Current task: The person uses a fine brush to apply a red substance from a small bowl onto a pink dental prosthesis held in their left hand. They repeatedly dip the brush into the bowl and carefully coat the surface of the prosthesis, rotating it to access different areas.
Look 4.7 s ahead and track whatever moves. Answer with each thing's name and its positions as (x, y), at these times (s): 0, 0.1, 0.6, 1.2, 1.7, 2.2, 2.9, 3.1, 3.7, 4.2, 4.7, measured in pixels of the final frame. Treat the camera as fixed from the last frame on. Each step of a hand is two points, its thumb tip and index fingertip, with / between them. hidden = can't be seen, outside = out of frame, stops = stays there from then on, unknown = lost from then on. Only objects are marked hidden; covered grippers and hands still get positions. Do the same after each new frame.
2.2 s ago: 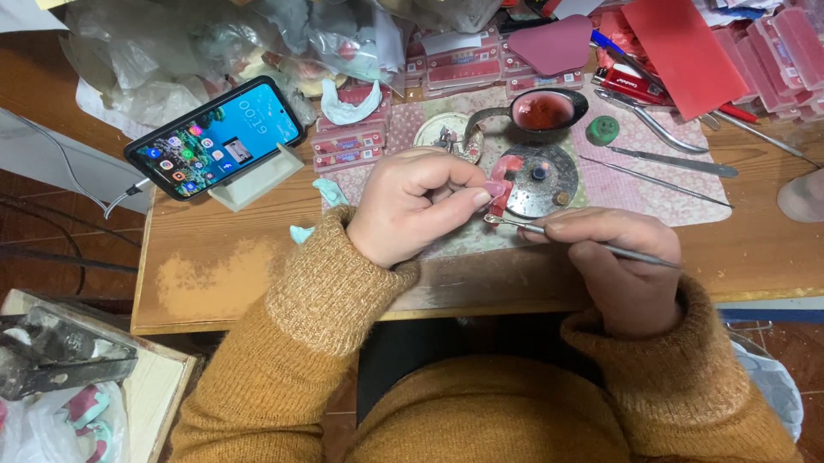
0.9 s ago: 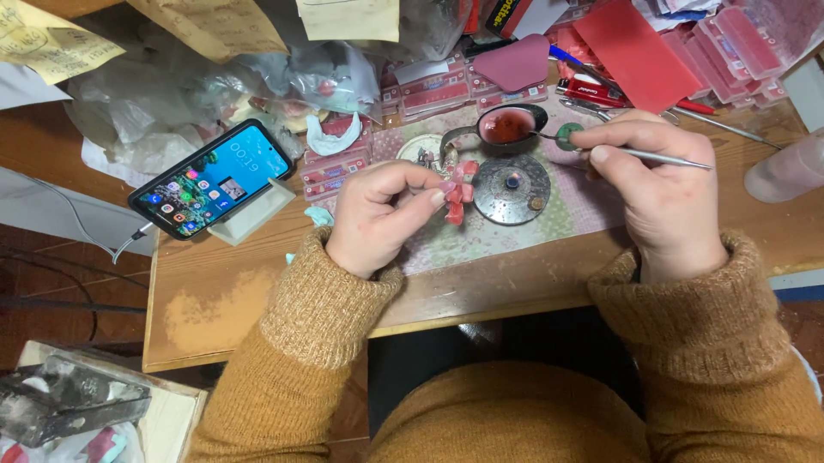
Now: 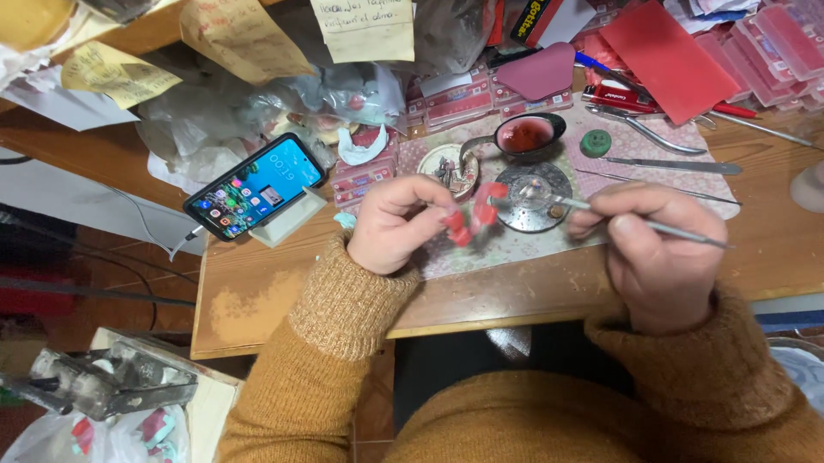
pink and red dental prosthesis: (474, 215) (478, 210) (477, 209) (476, 215) (471, 209) (472, 208) (477, 213) (474, 212) (476, 211) (475, 221) (478, 238)
slim metal wax applicator tool: (626, 219) (596, 243) (563, 256) (589, 237) (623, 172) (616, 221) (580, 242) (615, 198) (636, 198) (613, 200) (613, 202)
left hand: (445, 215)/(449, 213) (455, 218)/(455, 213) (461, 226)/(459, 217) (457, 225)/(455, 218) (457, 218)/(451, 212) (457, 219)/(452, 210) (460, 223)/(458, 214) (459, 223)/(457, 214) (459, 221)/(459, 213) (460, 223)/(462, 217) (461, 229)/(474, 231)
right hand: (618, 219)/(603, 215) (595, 237)/(576, 232) (554, 264)/(535, 253) (570, 236)/(555, 224) (602, 175)/(590, 158) (617, 217)/(593, 213) (568, 244)/(550, 234) (602, 195)/(582, 190) (618, 191)/(600, 187) (606, 188)/(582, 188) (607, 190)/(586, 188)

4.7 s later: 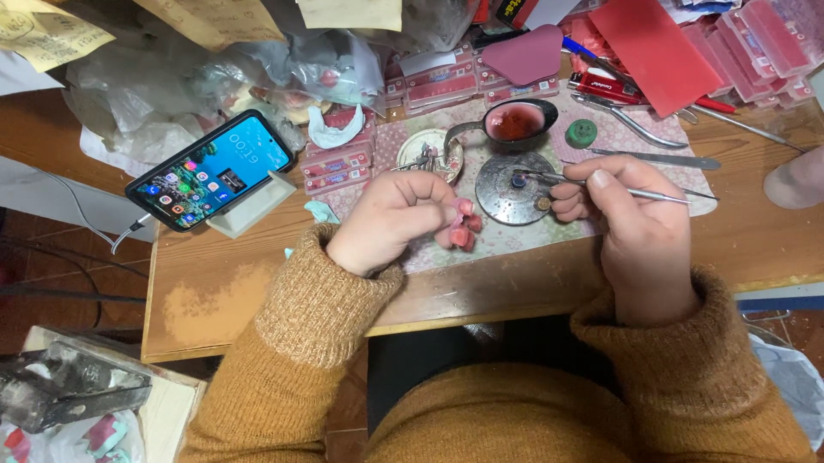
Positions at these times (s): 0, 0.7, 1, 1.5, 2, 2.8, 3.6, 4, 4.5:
slim metal wax applicator tool: (604, 188) (603, 192) (609, 185) (609, 157) (563, 235) stops
left hand: (446, 213)/(459, 216) (450, 212)/(464, 219) (451, 212)/(466, 217) (452, 219)/(451, 234) (452, 219)/(457, 233) (451, 216)/(456, 230) (450, 214)/(455, 226) stops
right hand: (599, 175)/(576, 173) (592, 185)/(576, 179) (599, 181)/(583, 173) (605, 146)/(585, 140) (559, 236)/(540, 227) (564, 231)/(544, 223) (563, 230)/(549, 227) (551, 240)/(538, 226) (560, 233)/(545, 218)

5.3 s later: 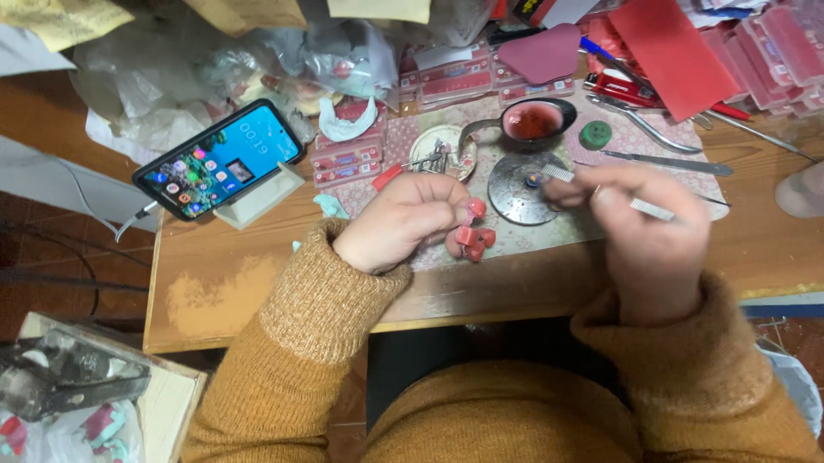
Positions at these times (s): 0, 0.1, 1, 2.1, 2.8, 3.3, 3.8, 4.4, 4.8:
pink and red dental prosthesis: (472, 233) (475, 230) (478, 200) (481, 187) (486, 189) (486, 189) (486, 193) stops
slim metal wax applicator tool: (610, 195) (635, 159) (603, 194) (593, 223) (585, 228) (650, 177) (625, 173) stops
left hand: (462, 211)/(476, 218) (462, 213)/(472, 220) (461, 199)/(467, 198) (463, 201)/(460, 191) (469, 209)/(467, 198) (466, 209)/(462, 199) (466, 209)/(460, 201) stops
right hand: (594, 197)/(580, 193) (633, 155)/(612, 140) (601, 184)/(576, 178) (593, 220)/(572, 215) (586, 225)/(563, 223) (658, 172)/(632, 168) (626, 158)/(600, 165) (625, 161)/(601, 165) (621, 165)/(597, 167)

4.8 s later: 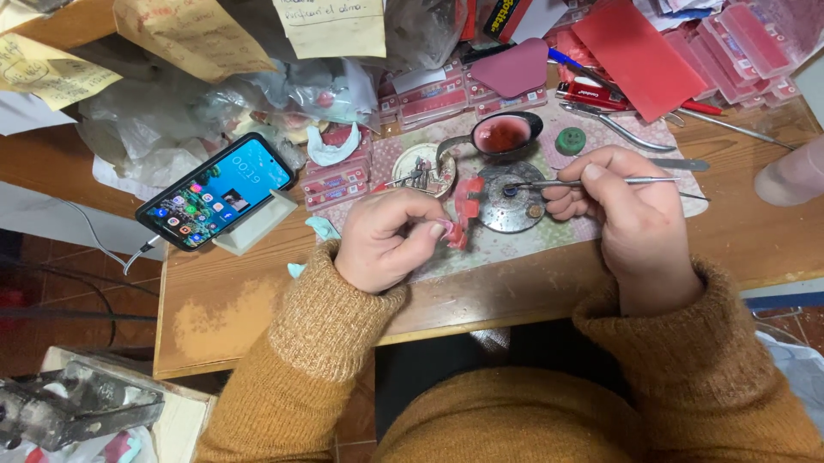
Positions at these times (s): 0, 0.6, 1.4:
slim metal wax applicator tool: (595, 183) (610, 179) (579, 222)
right hand: (592, 171)/(570, 174) (606, 168)/(581, 167) (589, 217)/(559, 230)

